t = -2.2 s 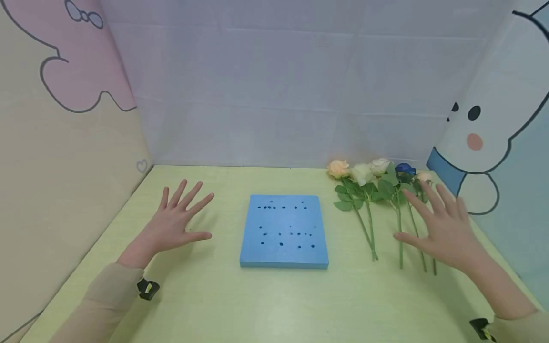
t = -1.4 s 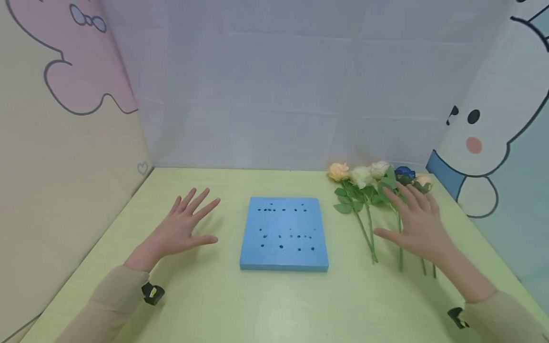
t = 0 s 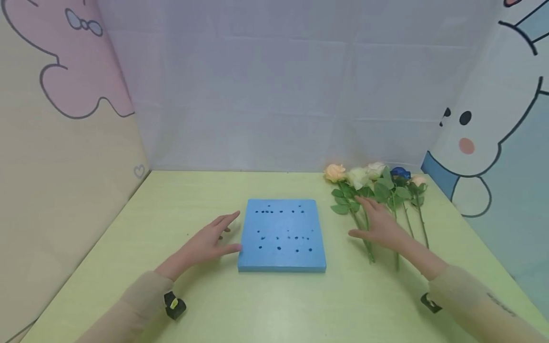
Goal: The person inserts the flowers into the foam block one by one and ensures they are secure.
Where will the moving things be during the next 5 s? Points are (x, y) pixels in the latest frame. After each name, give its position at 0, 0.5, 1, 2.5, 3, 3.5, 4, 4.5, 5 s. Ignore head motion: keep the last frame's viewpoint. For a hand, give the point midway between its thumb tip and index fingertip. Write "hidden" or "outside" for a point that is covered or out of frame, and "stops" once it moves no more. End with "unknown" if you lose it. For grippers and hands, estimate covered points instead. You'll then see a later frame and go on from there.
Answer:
peach-orange rose: (347, 201) (347, 201) (346, 202) (330, 181) (318, 156) (312, 133) (299, 131) (280, 132) (272, 137)
right hand: (352, 214) (350, 215) (349, 219) (335, 203) (322, 187) (309, 170) (291, 169) (275, 170) (268, 175)

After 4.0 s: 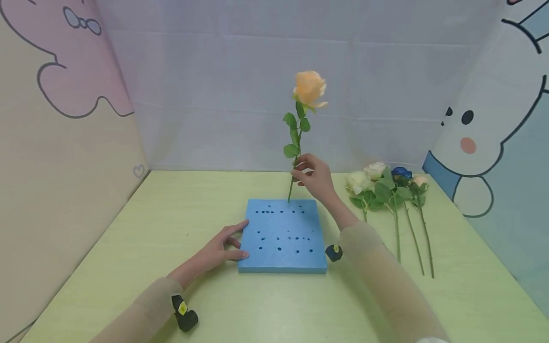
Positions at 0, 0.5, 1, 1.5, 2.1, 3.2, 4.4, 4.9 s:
peach-orange rose: (299, 131) (281, 132) (272, 137) (268, 141) (266, 142) (261, 148) stops
right hand: (291, 168) (275, 170) (268, 175) (265, 179) (264, 184) (263, 191) stops

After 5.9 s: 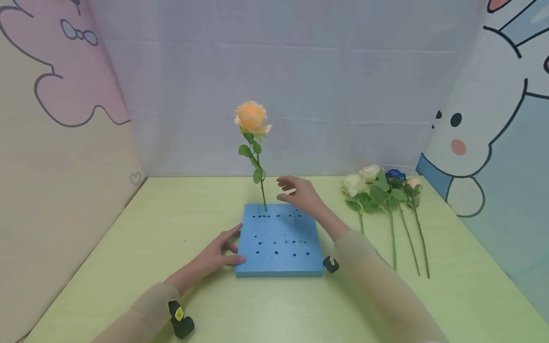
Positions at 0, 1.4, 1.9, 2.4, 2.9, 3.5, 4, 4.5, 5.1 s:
cream-white rose: (359, 212) (359, 212) (359, 212) (359, 212) (346, 214) (341, 213) (344, 212) (338, 202) (328, 179)
right hand: (275, 188) (347, 207) (358, 219) (357, 228) (347, 229) (343, 225) (344, 224) (341, 215) (328, 196)

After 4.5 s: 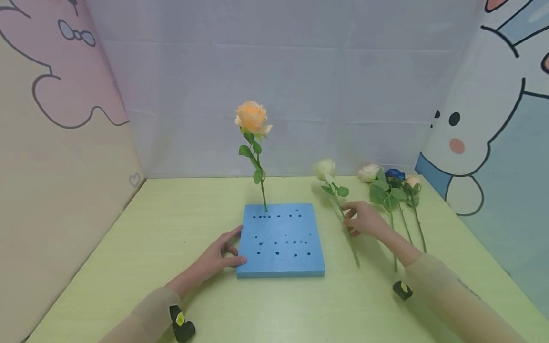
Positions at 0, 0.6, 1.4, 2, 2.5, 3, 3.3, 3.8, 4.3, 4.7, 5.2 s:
cream-white rose: (338, 202) (328, 179) (315, 152) (307, 153) (304, 154) (302, 156) (303, 157) stops
right hand: (341, 215) (328, 196) (310, 175) (301, 174) (297, 174) (296, 176) (296, 179) (294, 182) stops

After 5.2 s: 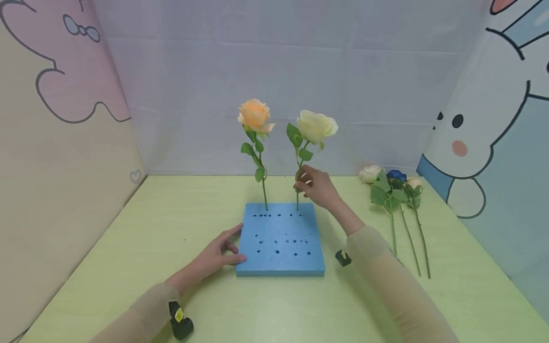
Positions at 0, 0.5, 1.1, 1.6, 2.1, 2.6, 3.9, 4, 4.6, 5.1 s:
pale pink rose: (390, 204) (390, 204) (390, 204) (390, 204) (390, 204) (390, 204) (385, 195) (386, 187) (390, 131) (337, 108)
right hand: (295, 183) (295, 184) (311, 182) (353, 183) (382, 192) (389, 205) (385, 213) (384, 207) (373, 167) (321, 156)

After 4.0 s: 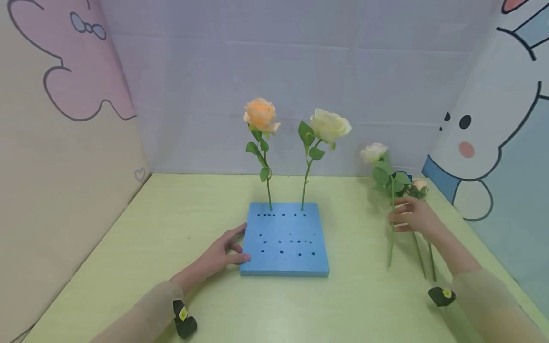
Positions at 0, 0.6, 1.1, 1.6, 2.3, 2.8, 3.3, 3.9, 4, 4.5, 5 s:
pale pink rose: (392, 189) (399, 133) (346, 109) (287, 135) (258, 156) (257, 158) (257, 158) (261, 165) stops
right hand: (389, 209) (380, 168) (327, 157) (272, 179) (252, 194) (252, 198) (253, 199) (254, 205) (255, 205) (254, 207) (255, 202)

